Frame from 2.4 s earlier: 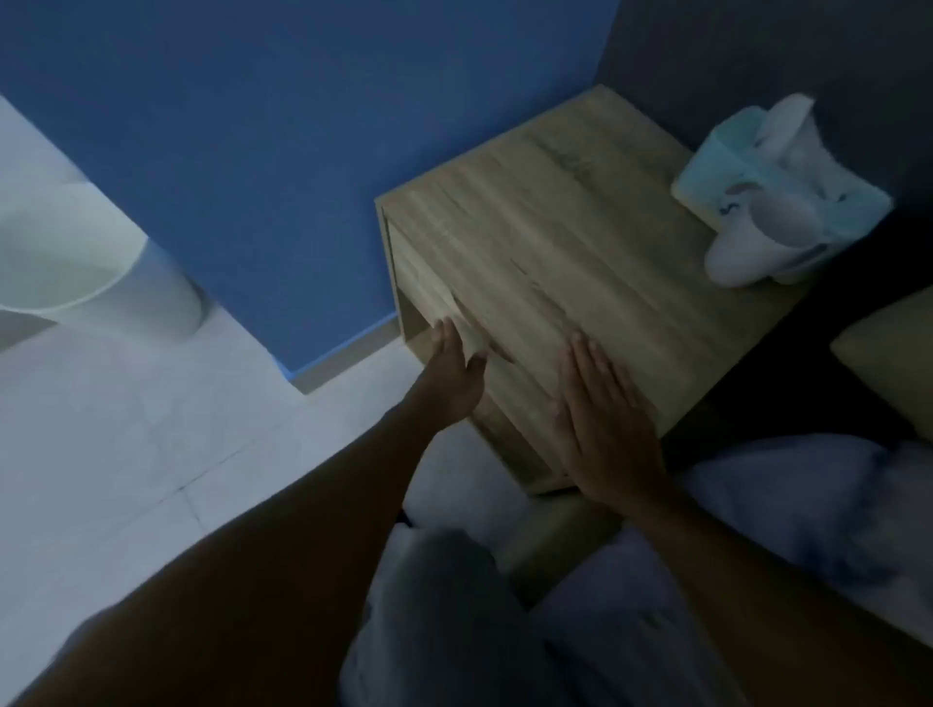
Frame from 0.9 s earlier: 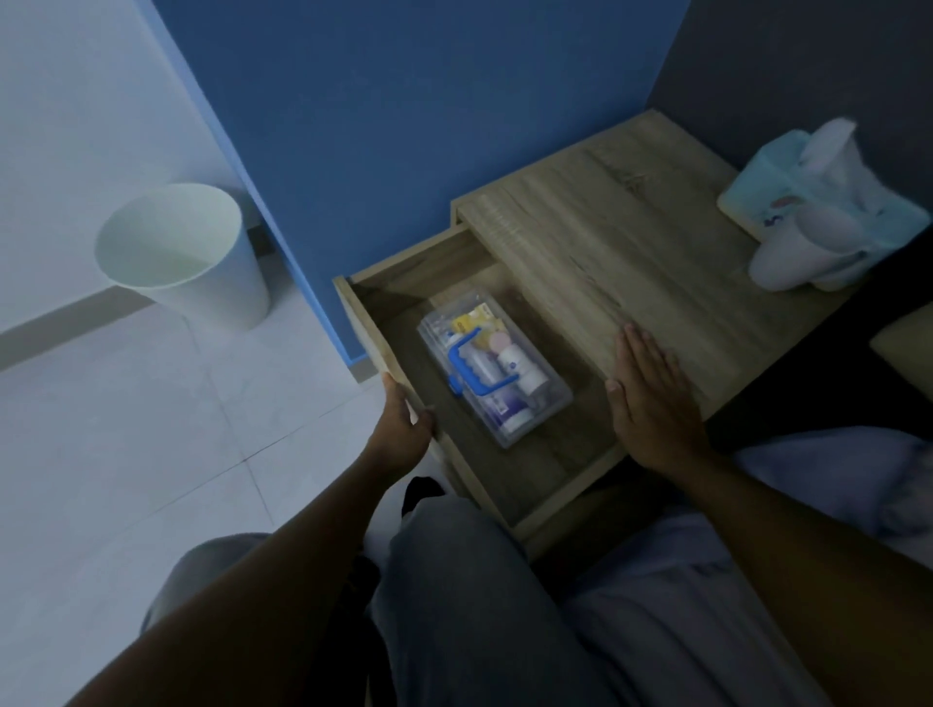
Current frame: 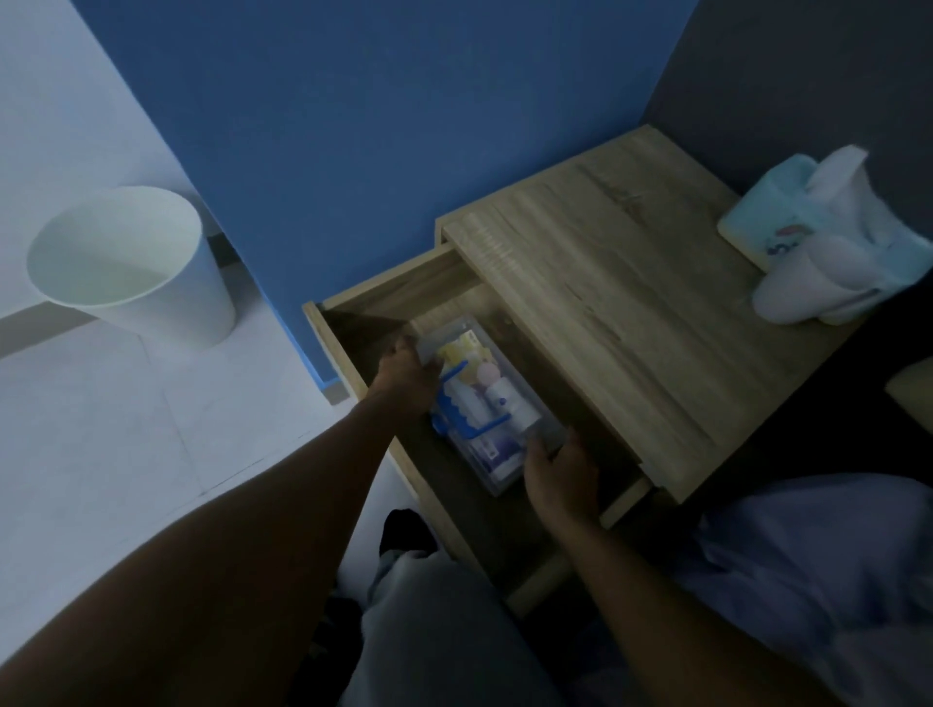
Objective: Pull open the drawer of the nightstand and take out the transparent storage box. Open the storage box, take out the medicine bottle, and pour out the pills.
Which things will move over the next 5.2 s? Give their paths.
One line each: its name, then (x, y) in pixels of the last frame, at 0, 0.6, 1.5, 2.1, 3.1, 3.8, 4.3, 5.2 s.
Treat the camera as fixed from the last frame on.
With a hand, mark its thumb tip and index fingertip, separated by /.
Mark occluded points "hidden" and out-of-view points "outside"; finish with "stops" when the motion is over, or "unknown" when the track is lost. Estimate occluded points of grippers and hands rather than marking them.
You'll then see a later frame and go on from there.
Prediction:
transparent storage box with blue handle: (485, 402) (486, 360) (586, 250) (575, 241) (583, 256) (575, 257) (576, 258) (569, 247)
round pink jar lid: (488, 373) (496, 318) (589, 217) (589, 214) (589, 214) (589, 214) (587, 198) outside
left hand: (438, 358)/(423, 339) (417, 289)/(380, 272) (529, 196)/(494, 186) (551, 250)/(531, 266) (505, 301)/(530, 218) (513, 293)/(533, 217) (518, 281)/(526, 221) (830, 164)/outside
right hand: (535, 434)/(559, 425) (577, 402)/(602, 370) (655, 267)/(665, 269) (592, 320)/(646, 232) (741, 210)/(786, 138) (603, 206)/(595, 177) (582, 223)/(587, 197) outside/(893, 159)

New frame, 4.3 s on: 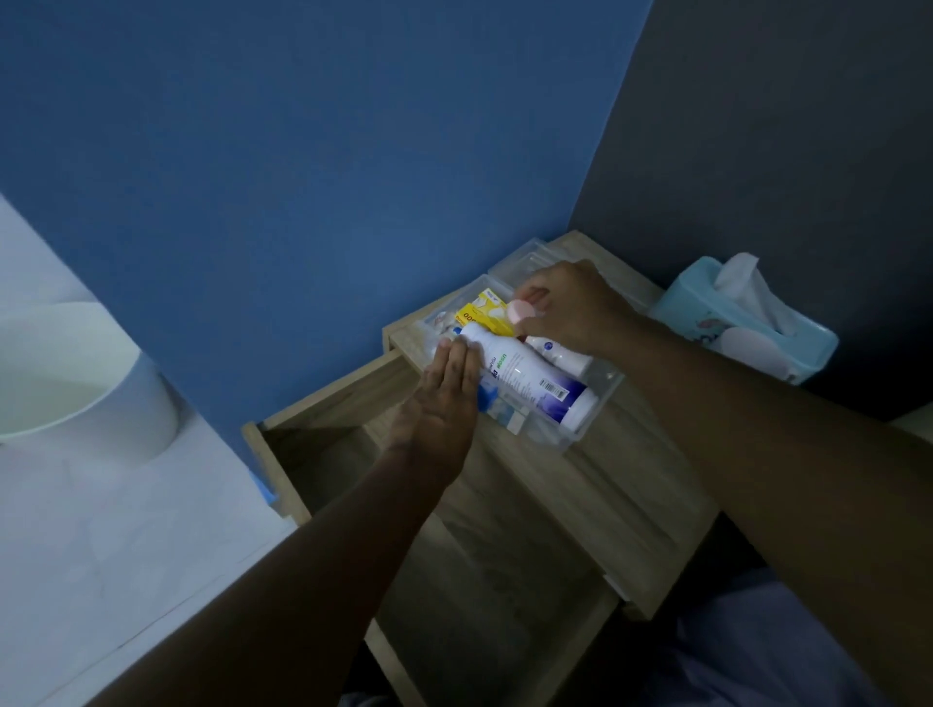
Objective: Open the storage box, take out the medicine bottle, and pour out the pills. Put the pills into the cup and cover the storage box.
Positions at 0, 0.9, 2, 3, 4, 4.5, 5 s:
small clear pill jar: hidden (713, 448) (667, 463) (629, 478) stops
round pink jar lid: (520, 311) (851, 470) (844, 375) (670, 511) stops
white mug: (754, 354) (754, 354) (754, 354) (754, 354) (767, 374) (738, 368) (740, 394)
left hand: (462, 391)/(465, 334) (682, 374)/(790, 416) (679, 459)/(683, 442) (634, 482)/(615, 436) (617, 561)/(593, 474) stops
right hand: (518, 331)/(522, 307) (797, 446)/(729, 378) (797, 392)/(790, 354) (666, 532)/(664, 494) (749, 419)/(760, 385) (709, 379)/(769, 326) (692, 403)/(738, 339)

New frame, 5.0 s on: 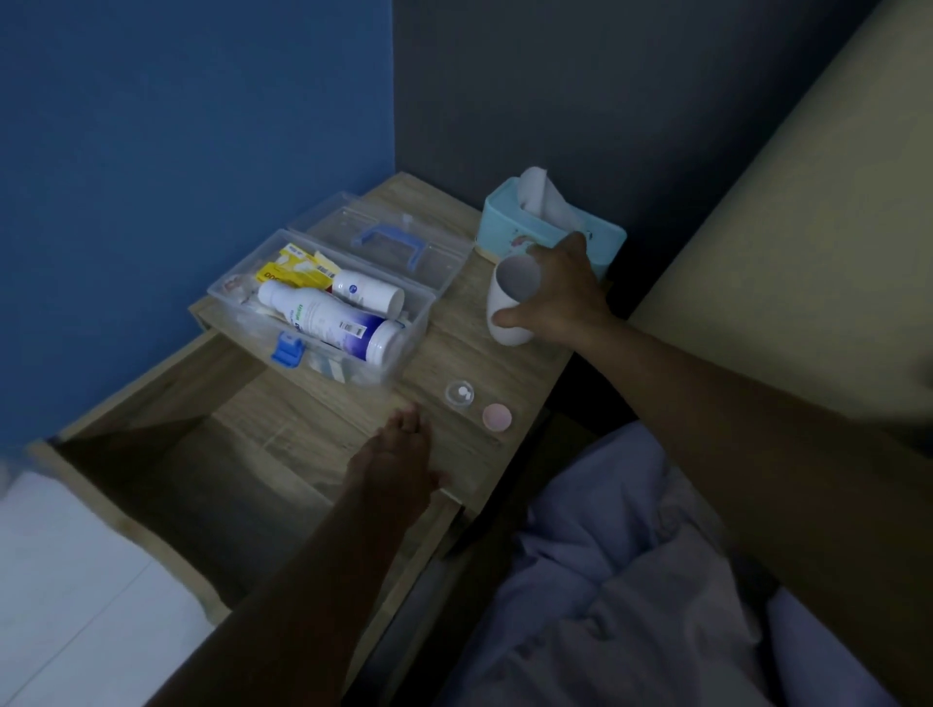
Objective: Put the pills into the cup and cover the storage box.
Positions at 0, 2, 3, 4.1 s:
white mug: (516, 299) (517, 334) stops
left hand: (451, 472)/(427, 401) (238, 340)/(216, 273) (246, 369)/(234, 263) (283, 319)/(243, 258)
right hand: (492, 317)/(527, 250) (471, 170)/(484, 196) (356, 349)/(365, 299) (355, 351)/(362, 299)

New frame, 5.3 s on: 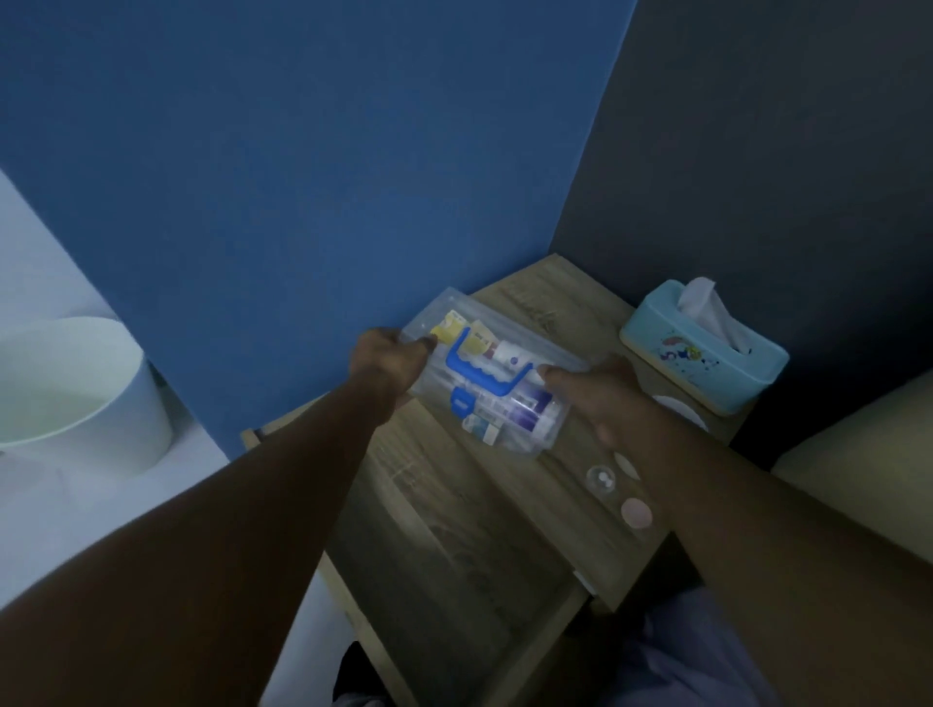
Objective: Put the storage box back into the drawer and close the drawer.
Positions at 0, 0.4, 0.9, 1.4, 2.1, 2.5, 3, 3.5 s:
wooden nightstand drawer: (434, 542) (434, 542) (434, 542) (434, 542) (434, 542) (404, 528) (449, 495) (457, 470)
transparent storage box with blue handle: (493, 372) (434, 421) (416, 516) (422, 517) (414, 525) (414, 525) (414, 525) hidden
left hand: (434, 335)/(425, 351) (369, 352)/(341, 379) (363, 462)/(348, 457) (376, 476)/(364, 459) (333, 563)/(272, 488) (351, 566)/(317, 499) (446, 494)/(411, 441) (477, 471)/(433, 424)
right hand: (536, 366)/(572, 368) (495, 441)/(533, 423) (469, 537)/(505, 514) (464, 542)/(498, 525) (503, 531)/(510, 480) (532, 523)/(528, 475) stops

